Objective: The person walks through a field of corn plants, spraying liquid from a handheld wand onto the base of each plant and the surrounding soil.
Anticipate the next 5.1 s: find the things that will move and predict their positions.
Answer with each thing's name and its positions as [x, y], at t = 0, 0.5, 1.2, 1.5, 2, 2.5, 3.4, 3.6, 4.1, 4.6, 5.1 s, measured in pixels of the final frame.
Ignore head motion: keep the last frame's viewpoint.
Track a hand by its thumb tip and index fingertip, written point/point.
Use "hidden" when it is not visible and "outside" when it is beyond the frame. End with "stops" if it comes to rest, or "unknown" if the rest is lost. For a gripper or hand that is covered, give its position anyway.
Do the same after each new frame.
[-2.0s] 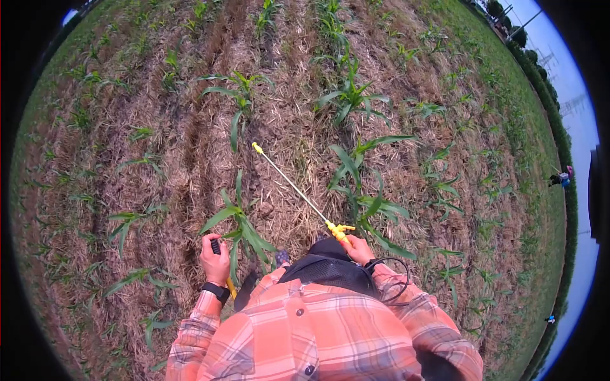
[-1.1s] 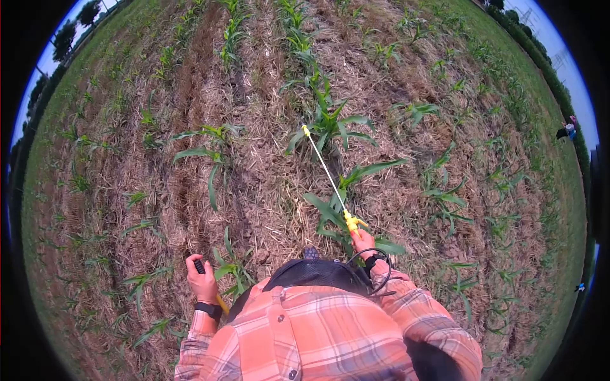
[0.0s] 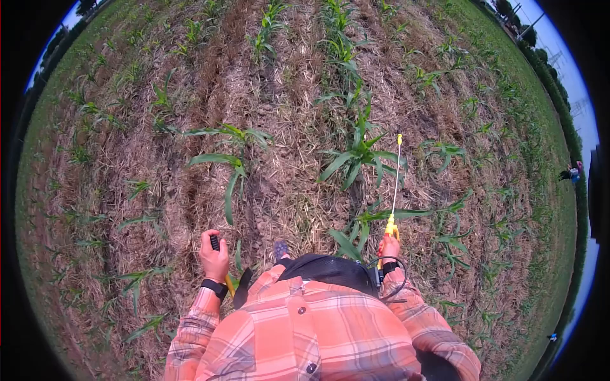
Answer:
yellow spray wand: [395, 195] [295, 178] [318, 142] [369, 122] [427, 140] [412, 115] [271, 59] [272, 57] [340, 50] [395, 57] [364, 32]
yellow pump lever with black grip: [219, 256] [204, 237] [229, 160] [248, 137] [261, 109] [243, 86] [214, 60] [217, 49] [254, 21] [264, 14] [251, 12]
left hand: [222, 240]/[217, 234] [207, 222]/[202, 216] [232, 146]/[227, 140] [249, 122]/[247, 116] [266, 99]/[263, 92] [247, 79]/[244, 74] [218, 56]/[216, 52] [220, 45]/[218, 42] [258, 19]/[257, 16] [267, 13]/[265, 9] [254, 10]/[252, 8]
right hand: [388, 232]/[384, 240] [332, 225]/[335, 224] [353, 178]/[354, 180] [383, 161]/[382, 166] [417, 165]/[413, 171] [400, 137]/[398, 140] [303, 74]/[305, 78] [306, 71]/[307, 74] [351, 71]/[354, 76] [386, 71]/[384, 75] [359, 43]/[357, 46]

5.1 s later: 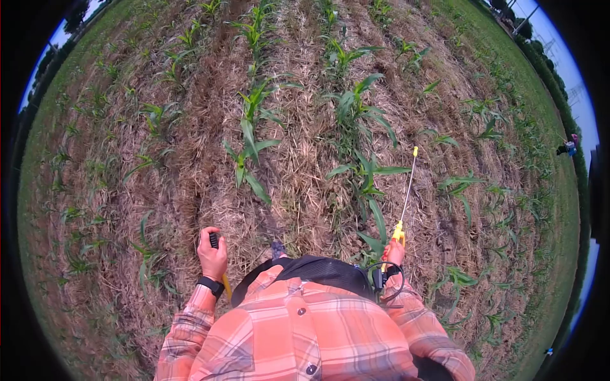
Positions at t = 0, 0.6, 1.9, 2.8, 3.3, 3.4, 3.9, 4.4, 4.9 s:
yellow spray wand: [404, 207] [285, 176] [406, 128] [371, 87] [286, 68] [274, 67] [307, 54] [372, 59] [411, 74]
yellow pump lever with black grip: [217, 254] [196, 233] hidden [236, 77] [222, 75] [219, 76] [232, 52] [259, 28] [262, 21]
left hand: [221, 239]/[216, 233] [199, 219]/[194, 213] unknown
right hand: [393, 239]/[390, 244] [326, 223]/[328, 224] [403, 163]/[400, 168] [367, 113]/[365, 119] [316, 86]/[319, 90] [308, 81]/[311, 84] [330, 73]/[333, 77] [372, 80]/[370, 83] [398, 84]/[395, 86]

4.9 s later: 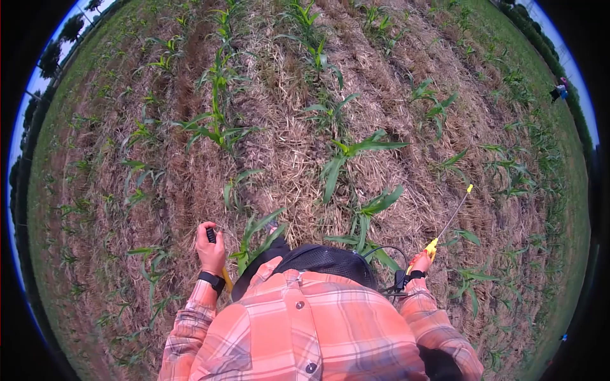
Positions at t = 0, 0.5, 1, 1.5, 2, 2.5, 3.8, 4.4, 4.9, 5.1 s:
yellow spray wand: [444, 229] [364, 150] [252, 133] [240, 119] [328, 75] [402, 91] [233, 59] [282, 34] [355, 28] [364, 32]
yellow pump lever with black grip: [215, 249] [185, 204] [169, 191] [180, 155] [208, 115] [187, 79] [176, 72] [215, 39] [218, 11] [212, 12]
left hand: [219, 234]/[213, 227] [188, 191]/[183, 187] [171, 179]/[167, 176] [182, 145]/[178, 141] [211, 108]/[209, 103] [191, 73]/[188, 68] [178, 68]/[175, 66] [218, 36]/[215, 34] [221, 9]/[220, 7] [214, 11]/[212, 8]
right hand: [424, 250]/[421, 254] [362, 192]/[359, 200] [290, 165]/[294, 168] [282, 137]/[285, 138] [340, 108]/[340, 114] [390, 114]/[387, 118] [263, 61]/[266, 64] [299, 47]/[301, 51] [348, 42]/[346, 46] [353, 44]/[351, 47]

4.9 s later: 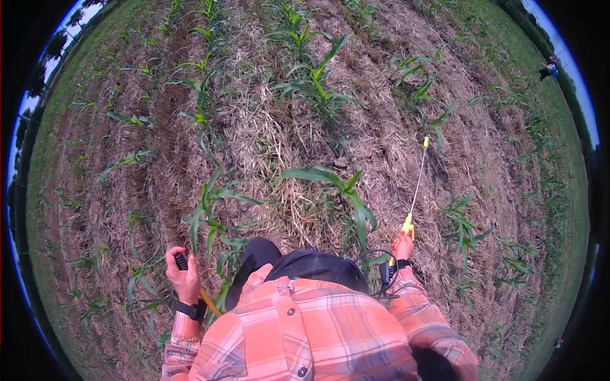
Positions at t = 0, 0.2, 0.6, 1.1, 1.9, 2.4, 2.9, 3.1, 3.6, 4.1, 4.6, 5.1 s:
yellow spray wand: [416, 192] [427, 201] [356, 138] [243, 117] [266, 88] [349, 67] [350, 61] [316, 46] [236, 44] [205, 54] [263, 18] [305, 9]
yellow pump lever with black grip: [190, 274] [175, 261] [181, 212] [159, 200] [176, 132] [194, 100] [179, 87] [170, 87] [161, 86] [159, 74] [176, 47] [187, 32]
left hand: [190, 255]/[184, 250] [175, 244]/[169, 239] [183, 200]/[178, 194] [161, 189]/[157, 185] [179, 124]/[175, 120] [196, 92]/[195, 87] [183, 80]/[181, 77] [174, 81]/[171, 78] [164, 81]/[162, 78] [161, 69]/[159, 67] [179, 43]/[177, 41] [190, 29]/[188, 27]
right hand: [403, 231]/[398, 238] [408, 230]/[404, 234] [350, 180]/[348, 187] [269, 156]/[273, 160] [294, 118]/[298, 120] [348, 100]/[347, 105] [341, 84]/[338, 90] [310, 70]/[308, 74] [248, 62]/[250, 67] [230, 56]/[234, 59] [272, 33]/[273, 36] [303, 25]/[302, 29]

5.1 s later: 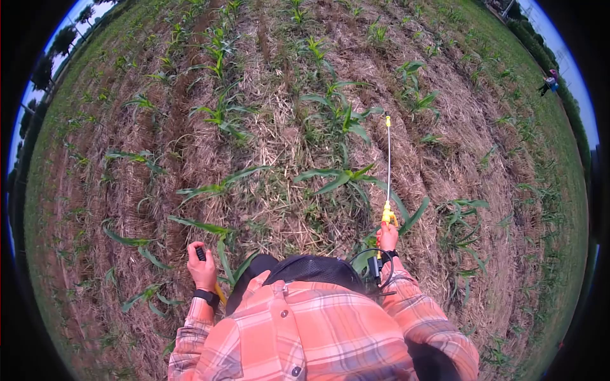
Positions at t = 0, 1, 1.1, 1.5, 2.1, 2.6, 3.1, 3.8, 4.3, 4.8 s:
yellow spray wand: [389, 177] [304, 131] [283, 126] [227, 132] [252, 102] [334, 81] [342, 73] [246, 56] [251, 46] [313, 30]
yellow pump lever with black grip: [207, 267] [169, 203] [168, 202] [145, 209] [180, 154] [191, 101] [206, 88] [185, 75] [201, 60] [213, 36]
left hand: [207, 252]/[202, 246] [171, 191]/[167, 187] [170, 190]/[165, 186] [147, 197]/[141, 194] [181, 145]/[177, 141] [195, 93]/[192, 89] [210, 82]/[207, 78] [189, 71]/[186, 69] [203, 57]/[201, 54] [215, 34]/[213, 31]
right hand: [384, 222]/[381, 229] [312, 172]/[312, 179] [298, 169]/[299, 175] [260, 160]/[266, 163] [279, 130]/[282, 134] [333, 110]/[332, 117] [338, 97]/[337, 102] [269, 69]/[272, 73] [274, 56]/[276, 60] [316, 46]/[315, 49]

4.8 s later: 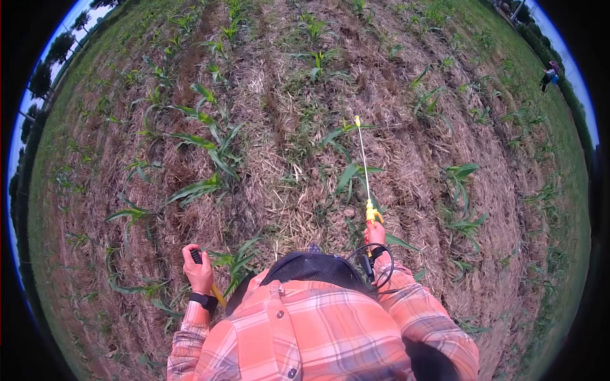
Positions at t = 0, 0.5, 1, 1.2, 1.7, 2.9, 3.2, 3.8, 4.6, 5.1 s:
yellow spray wand: [366, 174] [373, 165] [259, 139] [224, 147] [237, 128] [313, 69] [261, 69] [239, 67] [324, 31] [277, 31]
yellow pump lever with black grip: [203, 269] [202, 235] [178, 206] [169, 200] [170, 181] [197, 103] [182, 96] [181, 83] [207, 47] [194, 46]
left hand: [202, 252]/[197, 248] [202, 220]/[197, 215] [179, 193]/[176, 190] [170, 189]/[166, 185] [171, 171]/[167, 167] [201, 96]/[198, 93] [185, 90]/[183, 88] [185, 77]/[182, 74] [210, 44]/[208, 41] [197, 43]/[196, 42]
right hand: [369, 220]/[367, 227] [369, 205]/[367, 212] [284, 178]/[290, 182] [258, 175]/[265, 177] [267, 153]/[271, 155] [317, 96]/[316, 101] [279, 89]/[281, 94] [263, 76]/[268, 79] [324, 48]/[323, 52] [284, 44]/[285, 47]

